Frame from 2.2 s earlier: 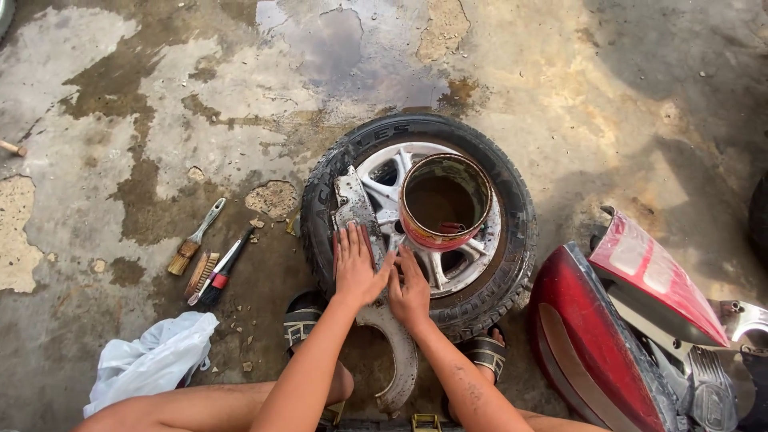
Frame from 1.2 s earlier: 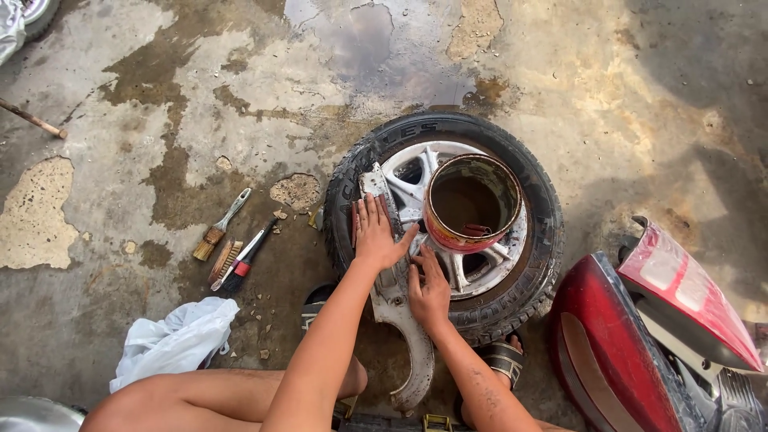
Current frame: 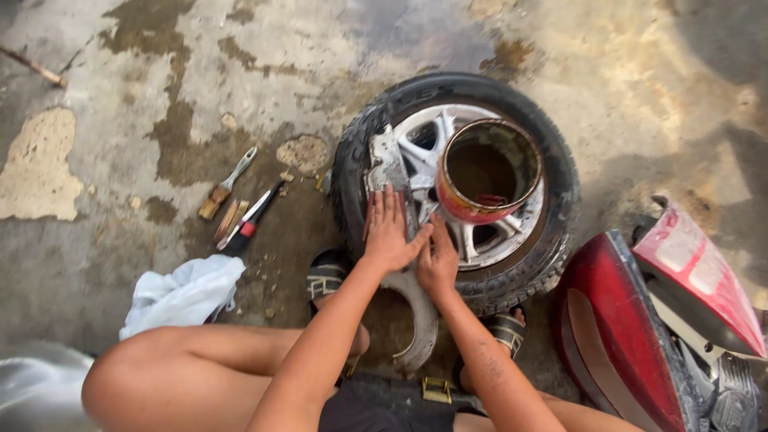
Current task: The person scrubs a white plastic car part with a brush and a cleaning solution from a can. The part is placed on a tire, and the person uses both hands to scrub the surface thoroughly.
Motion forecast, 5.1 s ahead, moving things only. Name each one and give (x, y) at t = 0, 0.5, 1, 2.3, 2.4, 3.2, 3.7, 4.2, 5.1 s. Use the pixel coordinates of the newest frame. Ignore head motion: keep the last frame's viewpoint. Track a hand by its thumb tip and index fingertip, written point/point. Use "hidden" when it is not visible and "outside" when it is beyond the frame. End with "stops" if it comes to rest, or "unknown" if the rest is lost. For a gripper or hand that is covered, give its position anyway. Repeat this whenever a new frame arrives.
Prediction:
reddish-brown sandpaper piece: (383, 209) (384, 224) (380, 233) (371, 197) (372, 197) (376, 229) (379, 235) (381, 221) (374, 231)
left hand: (434, 230)/(397, 195) (428, 240)/(398, 208) (425, 252)/(396, 217) (418, 211)/(384, 181) (419, 212)/(384, 182) (423, 260)/(397, 218) (426, 263)/(400, 222) (429, 248)/(401, 207) (424, 259)/(395, 218)

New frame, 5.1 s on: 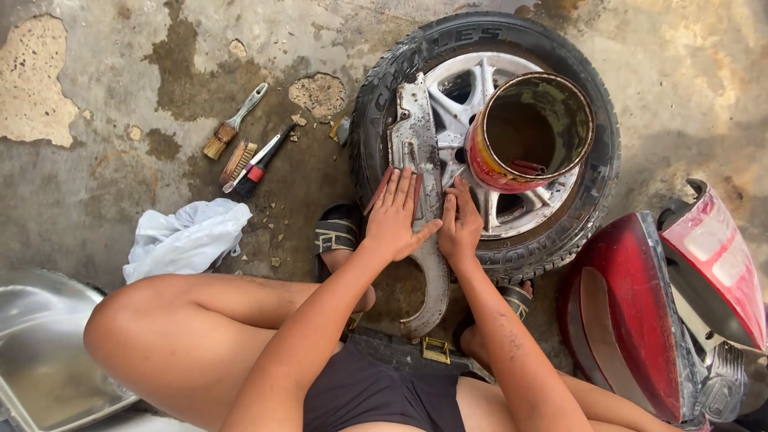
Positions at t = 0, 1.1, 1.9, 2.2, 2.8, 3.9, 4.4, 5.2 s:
reddish-brown sandpaper piece: (392, 188) (393, 159) (397, 160) (393, 162) (391, 175) (388, 215) (401, 219) (396, 170)
left hand: (443, 223)/(415, 177) (452, 191)/(405, 146) (456, 195)/(408, 147) (446, 192)/(410, 149) (447, 199)/(413, 158) (435, 248)/(406, 199) (448, 251)/(410, 203) (448, 192)/(407, 153)

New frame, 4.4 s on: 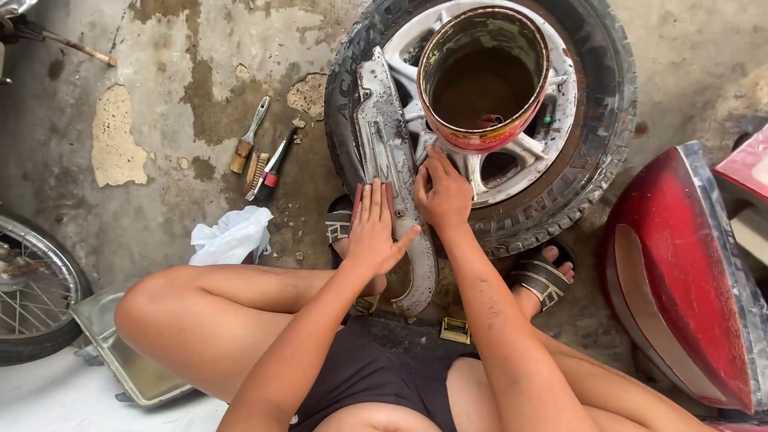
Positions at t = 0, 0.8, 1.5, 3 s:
reddish-brown sandpaper piece: (371, 202) (360, 154) (374, 196) (365, 161)
left hand: (421, 227)/(383, 185) (414, 166)/(374, 134) (426, 222)/(391, 179) (415, 175)/(383, 139)

